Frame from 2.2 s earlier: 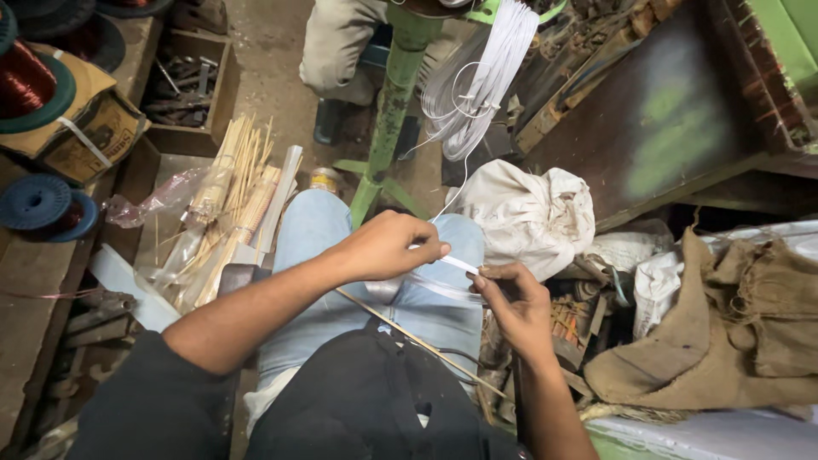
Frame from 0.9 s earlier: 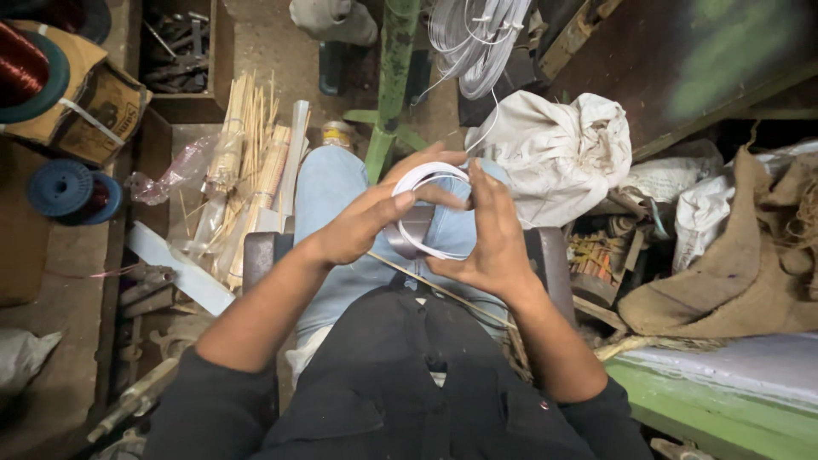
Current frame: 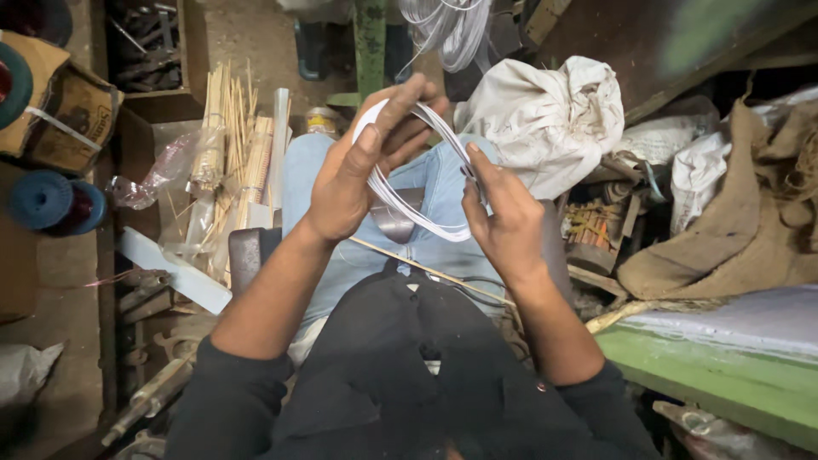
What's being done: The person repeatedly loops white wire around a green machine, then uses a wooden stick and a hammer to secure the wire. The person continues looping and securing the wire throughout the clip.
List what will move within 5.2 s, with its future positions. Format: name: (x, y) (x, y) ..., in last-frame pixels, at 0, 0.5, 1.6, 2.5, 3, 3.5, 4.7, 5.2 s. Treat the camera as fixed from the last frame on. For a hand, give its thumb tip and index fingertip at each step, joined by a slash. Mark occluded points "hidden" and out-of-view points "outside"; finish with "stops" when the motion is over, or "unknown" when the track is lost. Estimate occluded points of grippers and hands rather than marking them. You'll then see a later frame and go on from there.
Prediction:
small coil of white wire: (422, 172) (424, 165) (430, 144) outside outside outside outside outside
left hand: (366, 130)/(415, 78) (372, 133)/(412, 74) (390, 72)/(450, 71) outside outside outside outside outside
right hand: (467, 185)/(474, 147) (463, 187)/(464, 160) (426, 197)/(449, 125) outside outside outside outside outside

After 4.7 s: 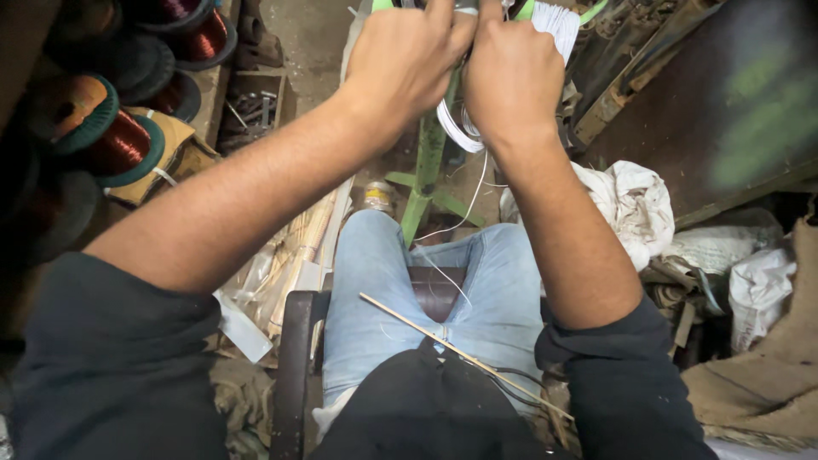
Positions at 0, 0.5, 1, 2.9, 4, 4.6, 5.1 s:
small coil of white wire: (456, 109) (459, 86) (475, 60) hidden hidden hidden hidden
long thin wooden stick: (465, 356) (465, 356) (465, 356) (465, 356) (465, 356) (465, 356) (439, 349)
left hand: (444, 47)/(450, 28) (436, 20)/(444, 7) (456, 12)/(448, 15) unknown
right hand: (489, 39)/(494, 13) (480, 31)/(489, 9) (498, 13)/(504, 0) (484, 35)/(475, 25) (475, 13)/(472, 10) (476, 77)/(470, 27) (471, 335)/(471, 321)

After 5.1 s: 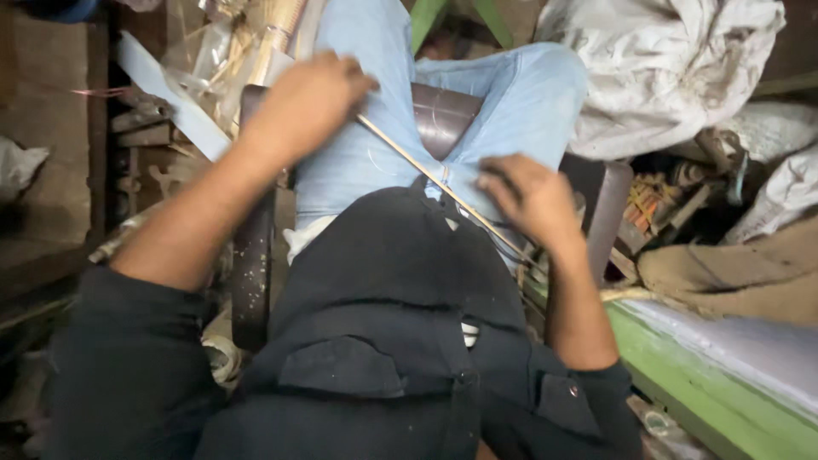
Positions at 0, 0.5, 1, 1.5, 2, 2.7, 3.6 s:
long thin wooden stick: (441, 187) (459, 143) (560, 233) (559, 243) (542, 241) (667, 242) (810, 134)
left hand: (359, 98)/(367, 86) (357, 36)/outside outside unknown
right hand: (483, 178)/(487, 162) (501, 201)/(502, 192) (502, 189)/(497, 175) (478, 176)/(477, 161) (472, 178)/(472, 162) (622, 142)/(632, 126) outside

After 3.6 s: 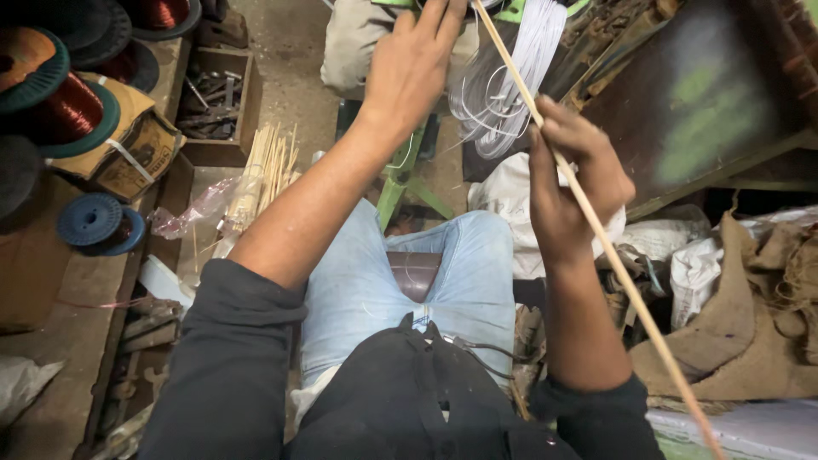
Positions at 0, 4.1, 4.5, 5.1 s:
long thin wooden stick: (598, 230) (532, 207) (534, 194) hidden
right hand: (533, 126)/(549, 124) (501, 34)/(506, 37) (495, 66)/(490, 34) (584, 259)/(589, 256)

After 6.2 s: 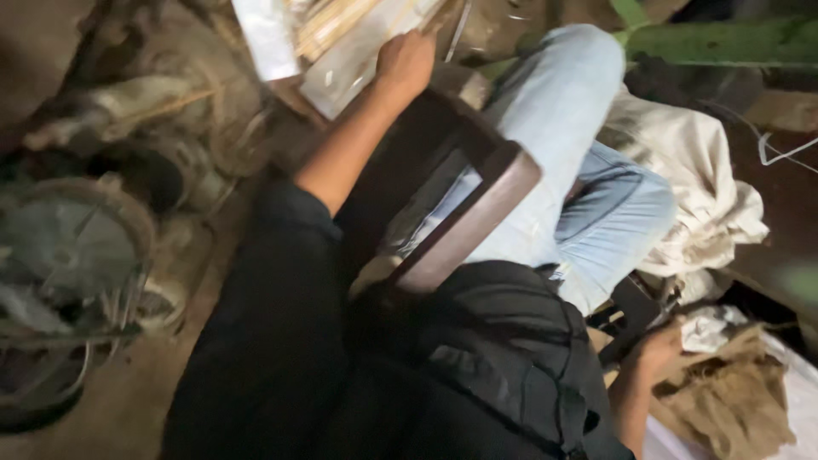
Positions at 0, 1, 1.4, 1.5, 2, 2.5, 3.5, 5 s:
red-faced hammer with metal handle: (455, 38) (450, 33) (452, 53) (470, 21) (691, 372) (746, 436) outside outside
left hand: (425, 46)/(425, 49) (473, 45)/(478, 39) (473, 55)/(466, 47) (491, 24)/(480, 16) (681, 373)/(722, 380) outside outside outside
right hand: (681, 314)/(671, 319) (564, 372)/(588, 380) (583, 360)/(591, 360) (598, 346)/(604, 344) (622, 290)/(610, 243) (718, 454)/(746, 446) outside outside

